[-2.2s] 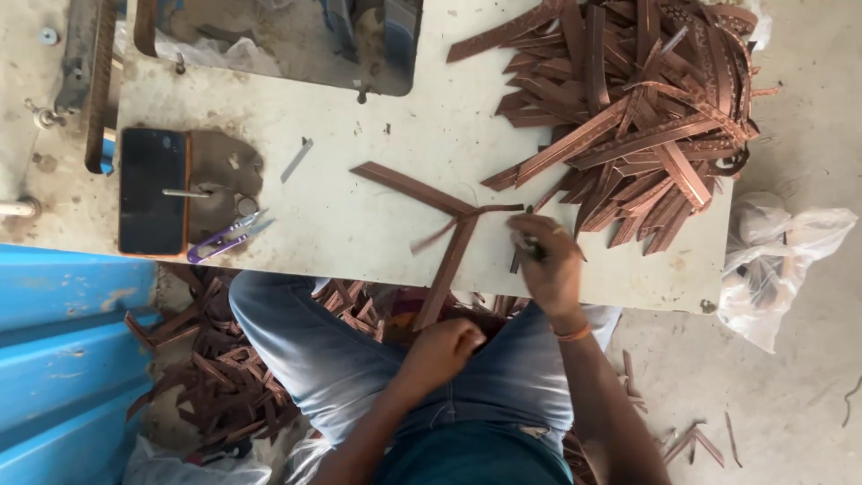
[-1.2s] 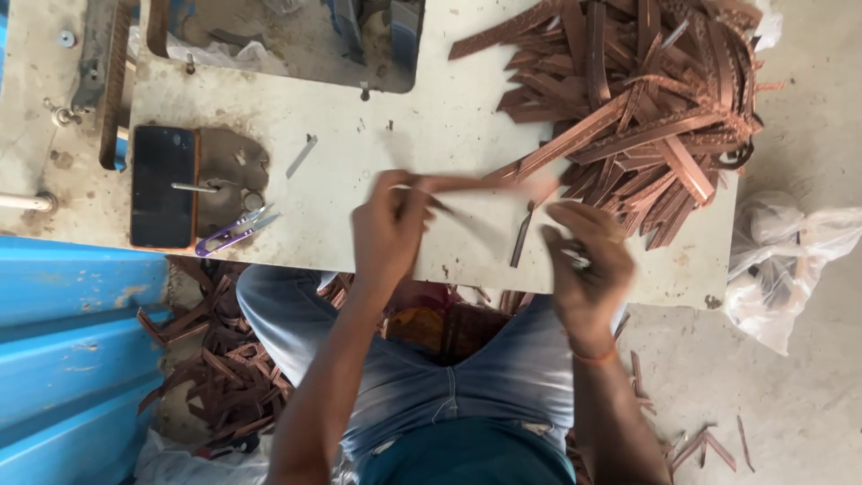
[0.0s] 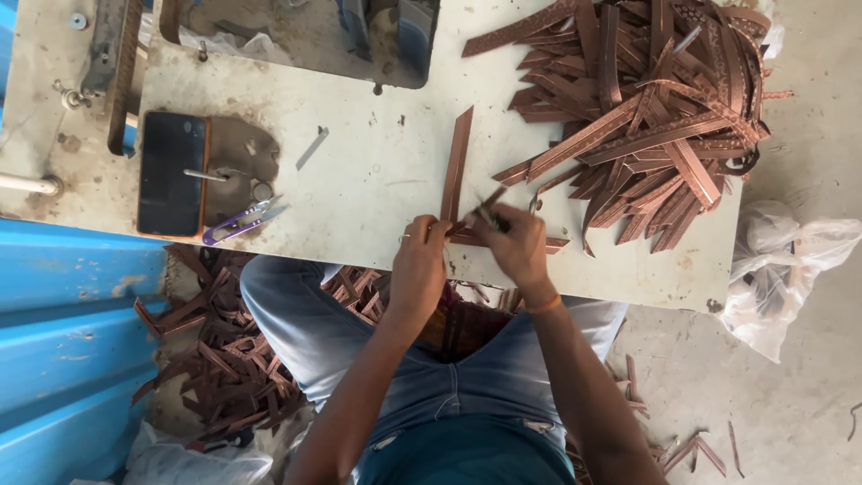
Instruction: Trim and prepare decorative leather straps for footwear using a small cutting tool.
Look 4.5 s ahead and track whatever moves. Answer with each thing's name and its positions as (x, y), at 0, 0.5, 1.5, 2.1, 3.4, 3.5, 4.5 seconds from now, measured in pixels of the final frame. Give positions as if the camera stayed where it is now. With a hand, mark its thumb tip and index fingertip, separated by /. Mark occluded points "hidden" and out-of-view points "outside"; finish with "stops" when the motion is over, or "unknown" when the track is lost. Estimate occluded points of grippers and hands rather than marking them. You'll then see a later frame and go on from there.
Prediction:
dark green thread snips: (490, 218) (499, 245) (472, 243) (466, 243) stops
right hand: (472, 220)/(481, 218) (491, 248)/(493, 225) (483, 246)/(477, 233) (481, 244)/(476, 241) (474, 248)/(474, 233) (474, 246)/(473, 234) (483, 243)/(469, 232)

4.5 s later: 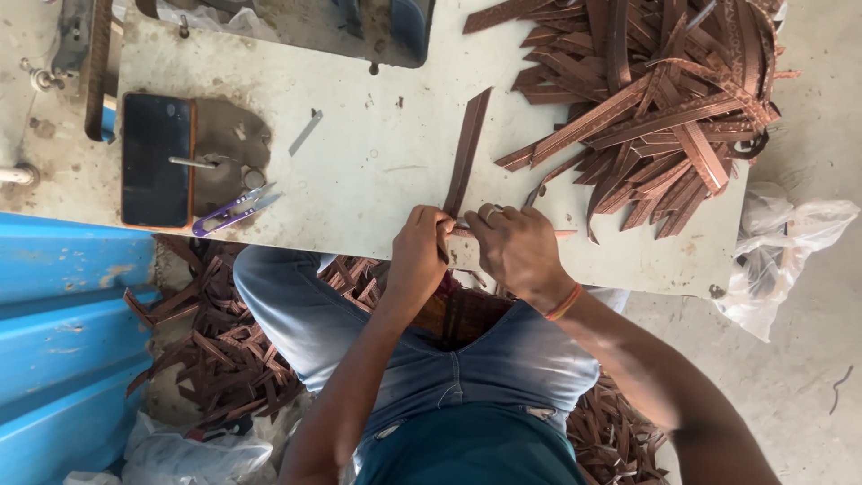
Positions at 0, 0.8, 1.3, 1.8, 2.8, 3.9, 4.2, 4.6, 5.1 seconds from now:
dark green thread snips: (463, 225) (466, 223) (475, 226) (471, 228) (465, 225) (474, 237) (465, 230) (470, 226) (486, 227)
right hand: (487, 229)/(473, 217) (487, 223)/(475, 216) (480, 230)/(480, 223) (483, 227)/(478, 224) (480, 223)/(478, 223) (474, 244)/(479, 224) (468, 237)/(469, 225) (470, 234)/(475, 220) (480, 225)/(483, 219)

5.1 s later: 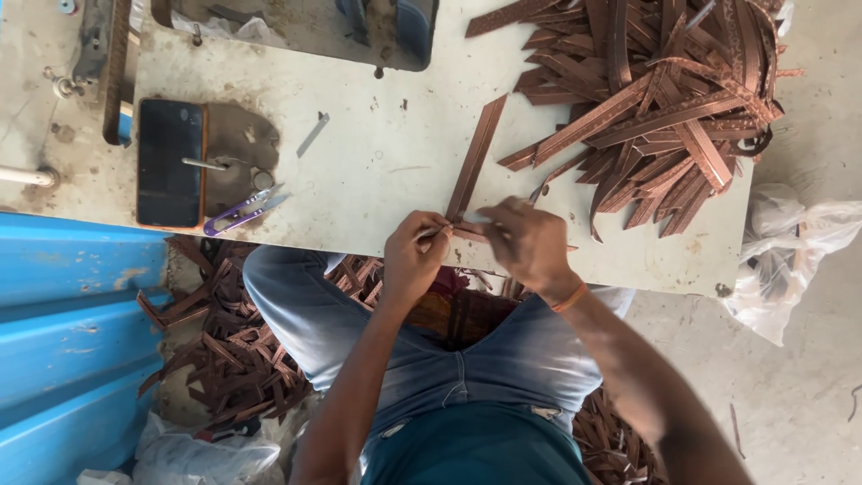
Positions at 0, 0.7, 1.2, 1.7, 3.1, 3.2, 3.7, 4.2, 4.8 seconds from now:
dark green thread snips: (485, 228) (490, 223) (498, 222) (484, 229) (450, 293) (374, 339) (587, 121) (503, 253) (550, 197)
brown Y-shaped leather strap: (457, 213) (470, 211) (472, 214) (469, 219) (425, 254) (340, 297) hidden hidden hidden
brown Y-shaped leather strap: hidden hidden hidden hidden hidden hidden (624, 93) (437, 209) (376, 204)
brown Y-shaped leather strap: hidden hidden hidden hidden hidden hidden hidden (544, 196) (565, 164)
left hand: (447, 229)/(444, 226) (459, 230)/(453, 227) (453, 229)/(447, 234) (452, 232)/(449, 234) (442, 301)/(447, 291) (447, 298)/(450, 290) (455, 288)/(453, 284) (433, 228)/(439, 231) (366, 218)/(376, 219)
right hand: (479, 226)/(481, 220) (478, 222)/(485, 204) (482, 228)/(495, 204) (485, 231)/(484, 224) (442, 303)/(428, 270) (398, 337)/(377, 297) (576, 122)/(596, 114) (488, 260)/(486, 239) (535, 185)/(536, 170)

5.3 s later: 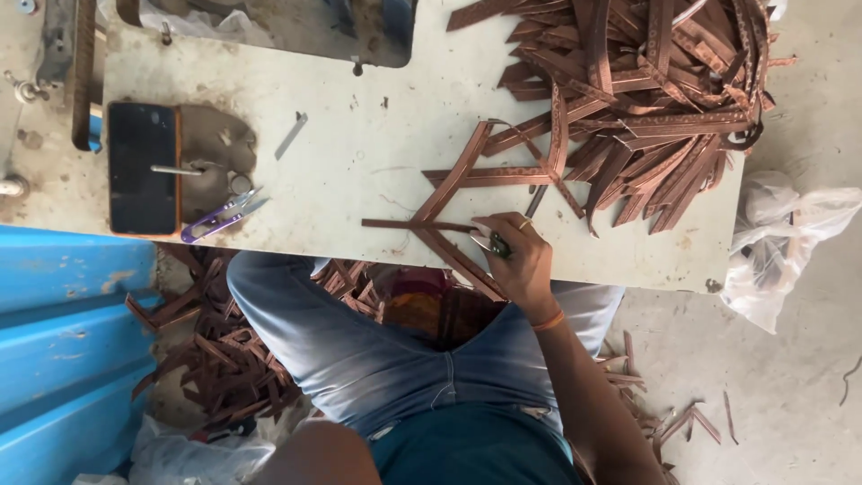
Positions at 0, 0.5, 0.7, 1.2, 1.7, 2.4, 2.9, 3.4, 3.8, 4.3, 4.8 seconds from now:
dark green thread snips: (494, 244) (481, 240) (483, 238) (475, 245) (480, 241) (479, 241) (487, 241) (459, 233) stops
brown Y-shaped leather strap: (422, 225) (413, 222) (413, 217) (408, 225) (411, 223) (435, 208) (438, 217) (442, 215) stops
right hand: (483, 241)/(476, 218) (487, 242)/(469, 218) (485, 242)/(467, 217) (480, 243)/(463, 219) (484, 244)/(466, 220) (456, 246)/(465, 236) (464, 246)/(477, 215) (470, 238)/(467, 225) stops

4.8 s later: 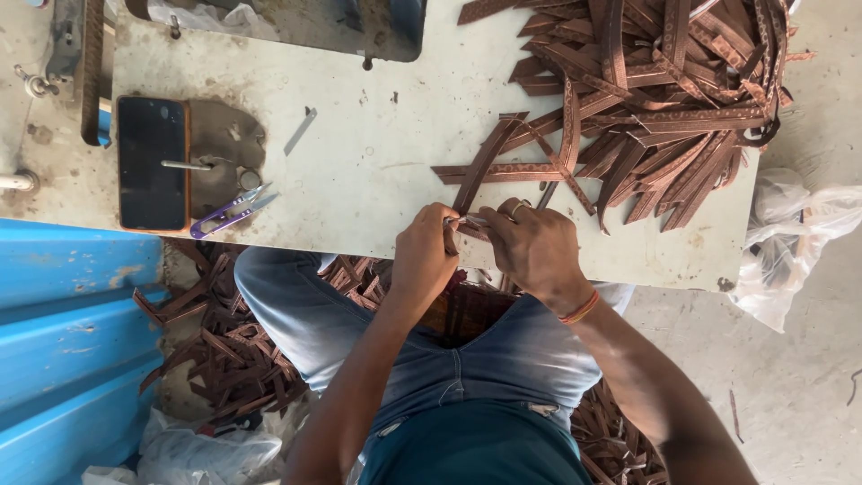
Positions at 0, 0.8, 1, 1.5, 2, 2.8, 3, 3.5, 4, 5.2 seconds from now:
dark green thread snips: (475, 221) (502, 230) (516, 238) (483, 228) (476, 227) (475, 224) (488, 225) (505, 231) (485, 236) (480, 228)
left hand: (452, 235)/(449, 218) (447, 221)/(450, 219) (447, 224)/(449, 220) (451, 226)/(447, 220) (451, 227)/(447, 222) (451, 231)/(450, 223) (442, 223)/(445, 223) (466, 220)/(458, 220) (454, 220)/(452, 223) (451, 223)/(452, 224)
right hand: (484, 226)/(483, 214) (485, 237)/(505, 217) (496, 239)/(505, 211) (493, 234)/(492, 224) (491, 231)/(488, 226) (482, 227)/(482, 219) (490, 225)/(493, 218) (487, 238)/(511, 215) (487, 247)/(493, 227) (479, 233)/(484, 219)

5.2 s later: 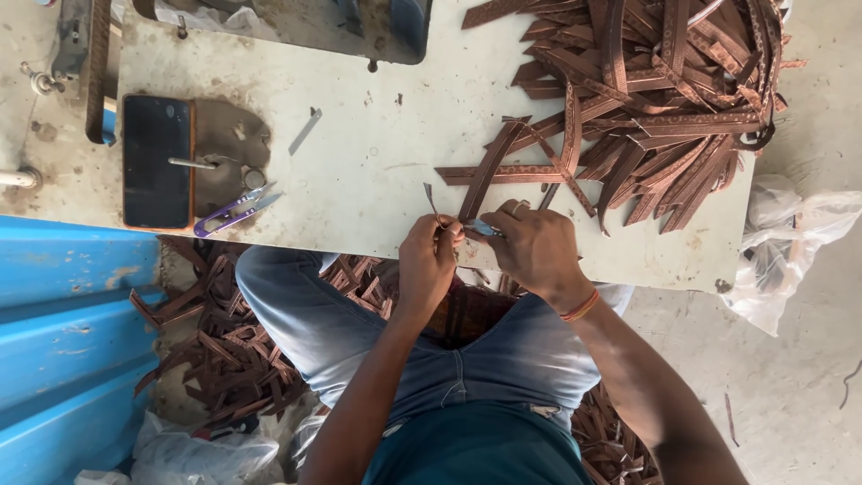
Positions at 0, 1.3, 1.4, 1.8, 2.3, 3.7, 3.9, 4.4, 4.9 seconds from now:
dark green thread snips: (483, 229) (356, 368) (379, 329) (568, 182) (551, 249) (502, 200) (494, 234) (500, 237) (490, 239)
brown Y-shaped leather strap: (467, 217) (301, 363) (286, 388) hidden hidden hidden hidden hidden hidden
brown Y-shaped leather strap: (566, 172) (566, 172) (566, 172) (543, 195) (466, 217) (458, 218) (464, 212) (470, 219) (469, 219)
left hand: (455, 224)/(455, 225) (457, 285)/(450, 282) (452, 282)/(445, 278) (473, 292)/(474, 289) (455, 222)/(449, 205) (467, 232)/(450, 217) (460, 234)/(455, 221) (462, 249)/(459, 226) (464, 242)/(460, 226)
right hand: (483, 234)/(487, 220) (389, 359)/(358, 339) (413, 325)/(388, 292) (551, 180)/(557, 176) (525, 241)/(522, 239) (476, 203)/(482, 193) (471, 235)/(473, 220) (499, 244)/(502, 230) (497, 246)/(499, 228)

